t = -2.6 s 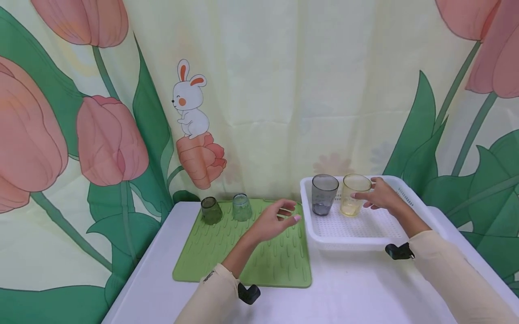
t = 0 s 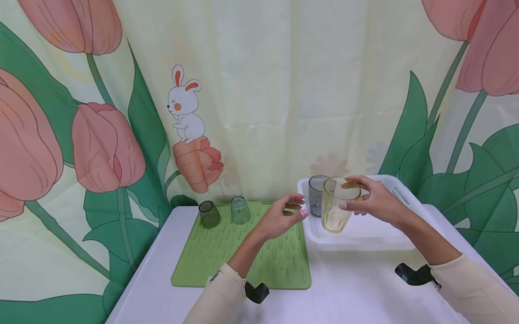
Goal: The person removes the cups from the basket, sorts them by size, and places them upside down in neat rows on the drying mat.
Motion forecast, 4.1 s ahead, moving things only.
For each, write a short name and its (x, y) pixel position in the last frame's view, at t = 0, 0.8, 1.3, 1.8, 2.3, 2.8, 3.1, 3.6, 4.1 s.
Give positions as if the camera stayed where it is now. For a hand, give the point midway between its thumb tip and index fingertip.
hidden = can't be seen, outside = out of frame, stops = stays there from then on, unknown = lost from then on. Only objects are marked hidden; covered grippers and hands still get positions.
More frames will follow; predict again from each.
tall yellow translucent cup: (338, 204) (326, 226) (322, 231) (319, 234) (310, 233) (305, 228) (307, 231) stops
left hand: (309, 205) (323, 213) (322, 220) (321, 223) (313, 218) (309, 213) (312, 216) stops
right hand: (347, 191) (333, 216) (329, 222) (326, 224) (328, 224) (321, 243) (313, 250) (303, 260) (303, 257)

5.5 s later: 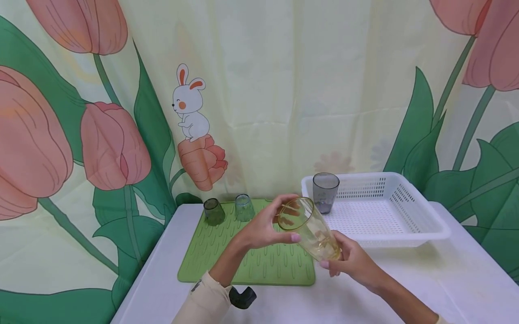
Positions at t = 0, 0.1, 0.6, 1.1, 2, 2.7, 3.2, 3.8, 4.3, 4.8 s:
tall yellow translucent cup: (310, 230) (309, 230) (311, 227) (313, 226) (306, 226) (298, 228) (290, 230) (286, 228) (279, 226) (274, 223)
left hand: (304, 216) (302, 216) (298, 219) (293, 221) (287, 227) (280, 230) (275, 233) (264, 233) (249, 240) (230, 249)
right hand: (324, 250) (325, 249) (332, 242) (336, 234) (329, 224) (322, 224) (315, 224) (309, 220) (303, 216) (291, 213)

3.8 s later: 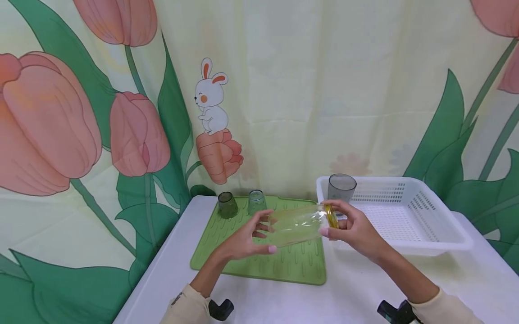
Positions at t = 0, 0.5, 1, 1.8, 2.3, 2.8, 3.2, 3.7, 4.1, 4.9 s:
tall yellow translucent cup: (301, 225) (293, 223) (288, 220) (276, 220) (265, 224) (257, 224) (247, 223) (240, 223) (233, 220) (227, 217)
left hand: (278, 229) (262, 234) (243, 242) (217, 250) (210, 253) (205, 256) stops
right hand: (325, 219) (319, 215) (307, 211) (287, 210) (272, 210) (262, 209) (250, 208) (242, 205) (236, 203) (228, 200)

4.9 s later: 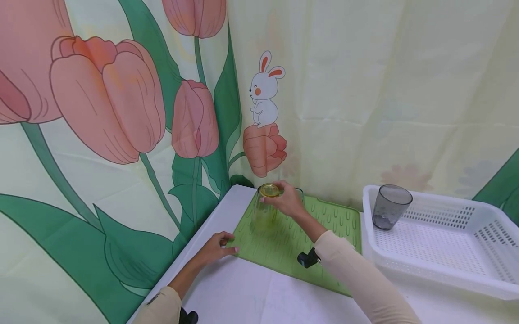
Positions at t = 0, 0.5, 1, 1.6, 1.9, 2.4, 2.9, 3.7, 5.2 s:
tall yellow translucent cup: (266, 210) (263, 207) (257, 208) (254, 209) (253, 209) (253, 209) (254, 210) stops
left hand: (239, 245) (237, 248) (237, 248) (237, 248) (238, 248) (237, 248) (237, 248) (237, 247) (279, 233)
right hand: (269, 193) (266, 193) (260, 193) (254, 194) (253, 196) (252, 197) (253, 197) (260, 198) (320, 204)

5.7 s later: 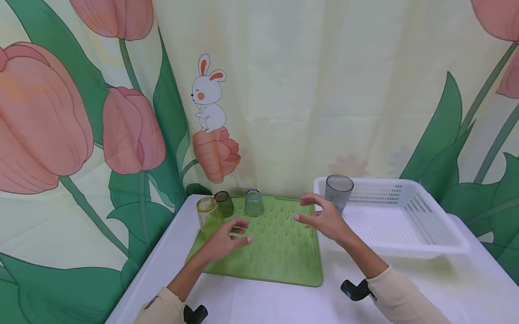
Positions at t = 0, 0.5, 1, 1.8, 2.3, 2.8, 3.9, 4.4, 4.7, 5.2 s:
left hand: (254, 232) (269, 223) (283, 215) (299, 206) (304, 204) (302, 205) (303, 206) (305, 204) (305, 203) (304, 197)
right hand: (300, 210) (326, 208) (352, 199) (355, 191) (349, 191) (343, 190) (345, 189) (346, 189) (347, 186) (346, 177)

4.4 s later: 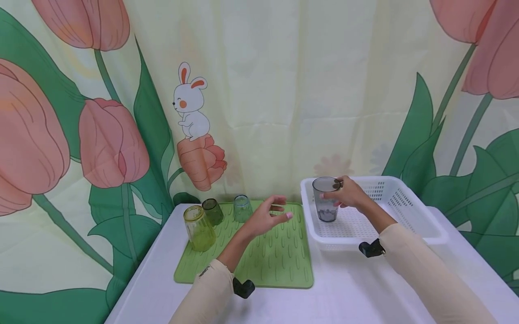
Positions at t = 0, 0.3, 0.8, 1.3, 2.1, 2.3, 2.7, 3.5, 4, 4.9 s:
tall gray translucent cup: (327, 200) (327, 196) (324, 188) (314, 201) (308, 218) (307, 221) (303, 225) (301, 234) stops
left hand: (292, 207) (292, 205) (290, 199) (293, 196) (302, 204) (302, 207) (301, 210) (300, 221) stops
right hand: (332, 189) (332, 186) (330, 177) (320, 190) (314, 208) (313, 211) (310, 214) (308, 224) (309, 226) (298, 251)

